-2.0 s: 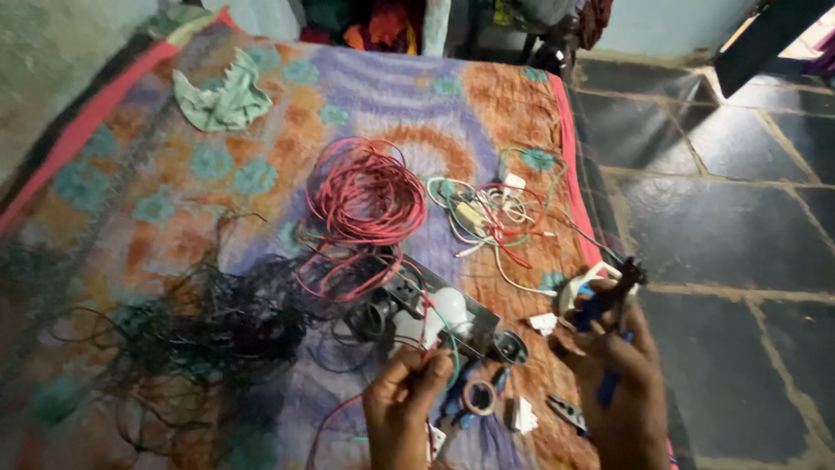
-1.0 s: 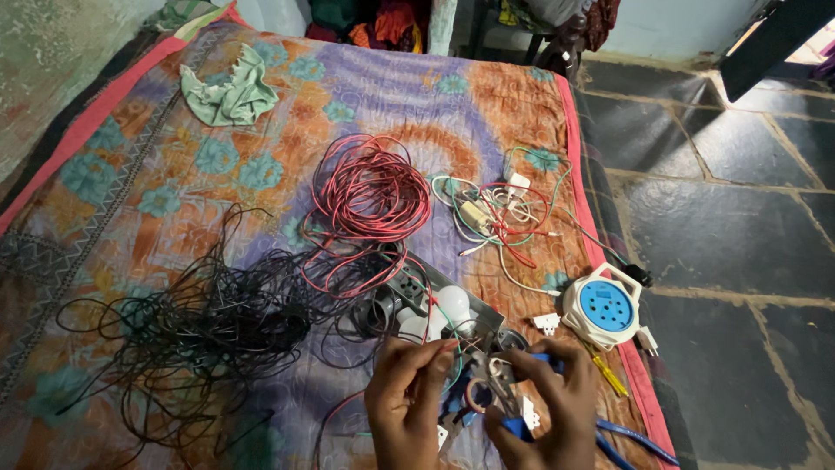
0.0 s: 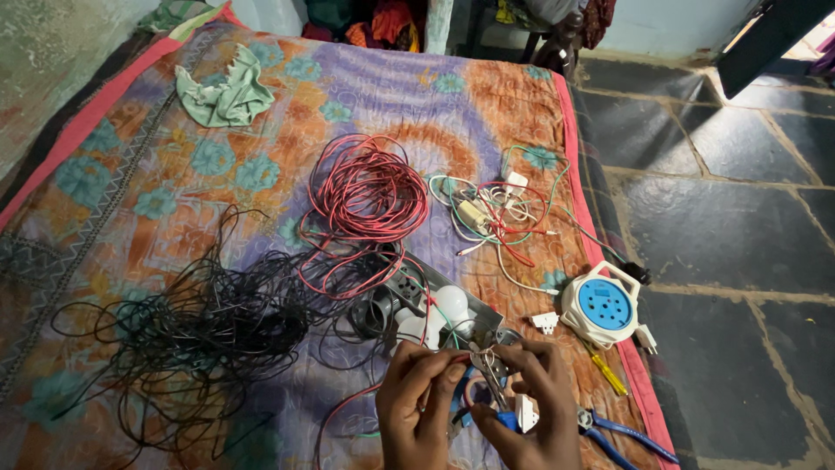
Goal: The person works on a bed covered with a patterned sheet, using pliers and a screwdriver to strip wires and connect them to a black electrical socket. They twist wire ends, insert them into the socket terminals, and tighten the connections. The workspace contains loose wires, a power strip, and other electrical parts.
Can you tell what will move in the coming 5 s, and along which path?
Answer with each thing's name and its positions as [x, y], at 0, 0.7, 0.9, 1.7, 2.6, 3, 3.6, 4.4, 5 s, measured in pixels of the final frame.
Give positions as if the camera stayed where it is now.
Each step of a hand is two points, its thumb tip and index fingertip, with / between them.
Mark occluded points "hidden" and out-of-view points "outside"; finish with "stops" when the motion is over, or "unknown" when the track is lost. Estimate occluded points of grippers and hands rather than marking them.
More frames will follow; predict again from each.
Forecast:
left hand: [458, 368]/[461, 356] [459, 367]/[462, 355] [458, 368]/[462, 356] [454, 369]/[450, 354] [451, 375]/[453, 366] [451, 375]/[460, 371] [456, 373]/[458, 373] [454, 371]/[452, 362] [456, 383]/[460, 376]
right hand: [479, 413]/[496, 354] [474, 412]/[490, 355] [479, 412]/[487, 357] [474, 410]/[484, 364] [474, 407]/[487, 362] [472, 412]/[481, 369] [473, 410]/[487, 361] stops

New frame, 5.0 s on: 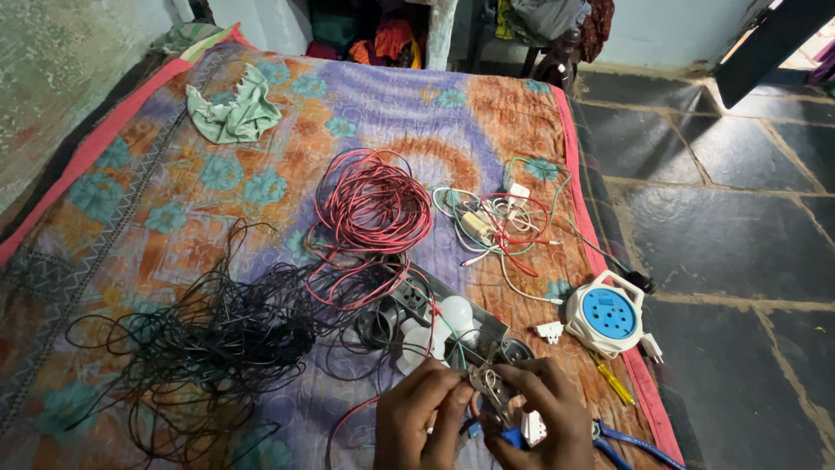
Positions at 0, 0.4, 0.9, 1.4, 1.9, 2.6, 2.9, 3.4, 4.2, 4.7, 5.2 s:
blue-handled wire stripper: [494, 398] [499, 397] [501, 395] [500, 398] [501, 394] [567, 378] [515, 392] [512, 394] [512, 395] [507, 392] [498, 382]
length of red wire: [467, 379] [467, 371] [466, 362] [472, 369] [479, 369] [480, 358] [474, 355] [473, 359] [479, 369] [481, 369] [475, 361]
left hand: [462, 391]/[466, 384] [462, 387]/[462, 373] [459, 382]/[461, 362] [461, 395]/[467, 370] [463, 395]/[471, 370] [465, 382]/[471, 357] [464, 381]/[473, 353] [466, 382]/[470, 355] [468, 393]/[476, 368] [466, 393]/[479, 367] [462, 381]/[471, 353]
right hand: [488, 420]/[497, 369] [494, 425]/[504, 369] [500, 422]/[505, 369] [482, 423]/[494, 373] [489, 448]/[485, 390] [547, 409]/[549, 354] [504, 433]/[506, 366] [505, 433]/[506, 368] [500, 428]/[501, 372] [485, 423]/[501, 368] [489, 432]/[472, 361]

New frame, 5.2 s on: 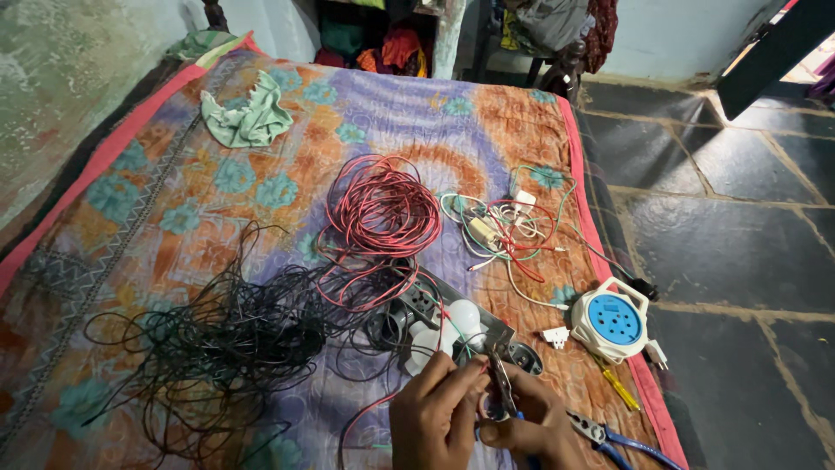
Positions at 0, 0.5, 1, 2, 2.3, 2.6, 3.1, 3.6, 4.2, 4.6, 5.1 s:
blue-handled wire stripper: [504, 388] [482, 375] [480, 369] [486, 376] [482, 371] [480, 373] [576, 348] [556, 359] [486, 345] [472, 355] [469, 352]
length of red wire: [483, 366] [459, 360] [455, 346] [457, 351] [453, 352] [452, 350] [441, 342] [421, 341] [450, 351] [440, 350] [448, 349]
left hand: [470, 385]/[479, 358] [458, 373]/[459, 359] [449, 358]/[452, 342] [449, 362]/[448, 353] [452, 364]/[451, 352] [445, 366]/[449, 349] [431, 353]/[435, 341] [421, 351]/[424, 339] [453, 363]/[456, 343] [446, 359]/[446, 337] [449, 357]/[449, 350]
right hand: [495, 436]/[478, 367] [482, 418]/[463, 347] [471, 418]/[463, 348] [477, 427]/[475, 355] [468, 416]/[471, 355] [473, 418]/[463, 363] [605, 327]/[573, 299] [550, 362]/[535, 314] [475, 355]/[491, 317] [438, 361]/[455, 315] [464, 355]/[454, 340]

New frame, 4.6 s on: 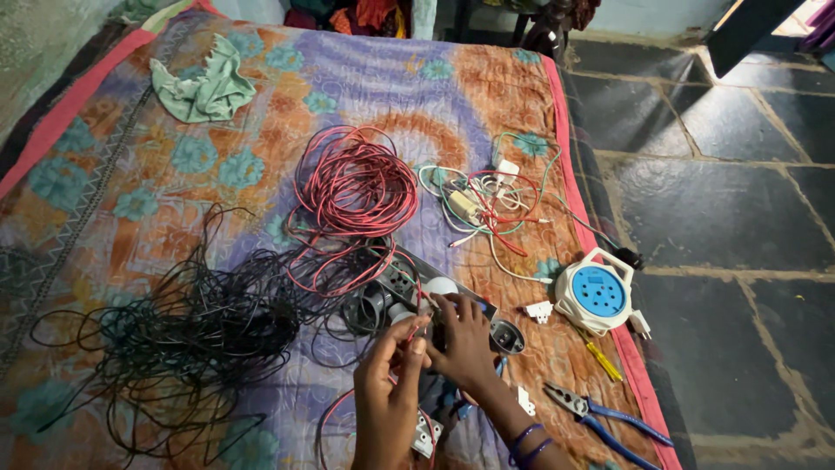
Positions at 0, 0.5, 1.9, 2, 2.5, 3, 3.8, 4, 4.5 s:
length of red wire: [415, 334] [425, 331] [447, 351] [450, 353] [455, 355] [454, 354] [453, 351] [452, 352] [457, 357]
left hand: [421, 344]/[422, 320] [425, 341]/[425, 334] [448, 357]/[444, 355] [448, 360]/[446, 355] stops
right hand: [417, 341]/[434, 292] [443, 336]/[432, 320] [467, 359]/[465, 341] [470, 366]/[467, 348] [475, 364]/[474, 351] [486, 350]/[485, 353] [475, 354]/[482, 331] [473, 366]/[470, 322] [475, 361]/[482, 355]

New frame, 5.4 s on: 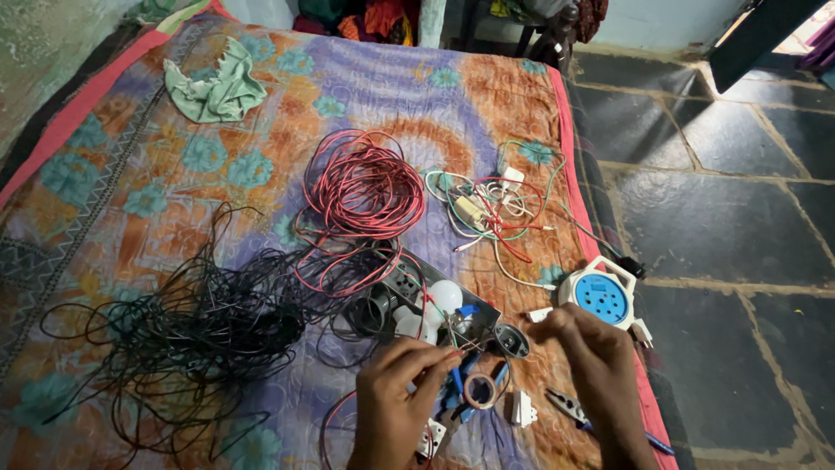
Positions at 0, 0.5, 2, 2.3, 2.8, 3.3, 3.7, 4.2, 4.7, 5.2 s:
length of red wire: [458, 352] [474, 356] [468, 361] [499, 392] [497, 393] stops
round black bulb socket: [509, 342] [509, 342] [541, 342] [528, 360] [528, 367] [519, 381] [519, 382] [523, 382] stops
left hand: [453, 360]/[449, 350] [462, 365]/[460, 354] [466, 369]/[462, 359] [494, 404]/[488, 389] [495, 406]/[486, 397] stops
right hand: [545, 318]/[533, 334] [505, 344]/[508, 344] [542, 376]/[511, 329] [538, 384]/[501, 345] [532, 402]/[500, 355] [503, 404]/[507, 342] [504, 406]/[515, 342] [506, 407]/[523, 341] stops

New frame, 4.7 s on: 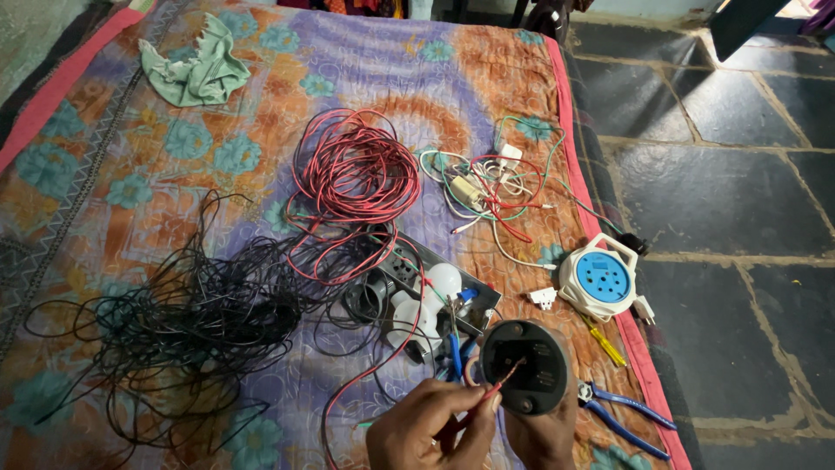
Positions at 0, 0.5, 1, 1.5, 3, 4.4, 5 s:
length of red wire: [494, 388] [492, 385] [494, 385] [501, 387] [474, 392] [504, 327] [559, 345]
round black bulb socket: [524, 368] [526, 370] [523, 368] [529, 369] [465, 308] [439, 318] [502, 331]
left hand: [492, 400]/[482, 394] [491, 394]/[481, 388] [493, 391]/[483, 384] [500, 396]/[489, 382] [463, 359]/[465, 339] [440, 350]/[407, 303] [505, 351]/[466, 301]
right hand: [508, 394]/[525, 327] [510, 395]/[529, 327] [509, 396]/[530, 331] [513, 396]/[539, 332] [483, 386]/[508, 365] [515, 336]/[518, 318] [577, 365]/[579, 344]

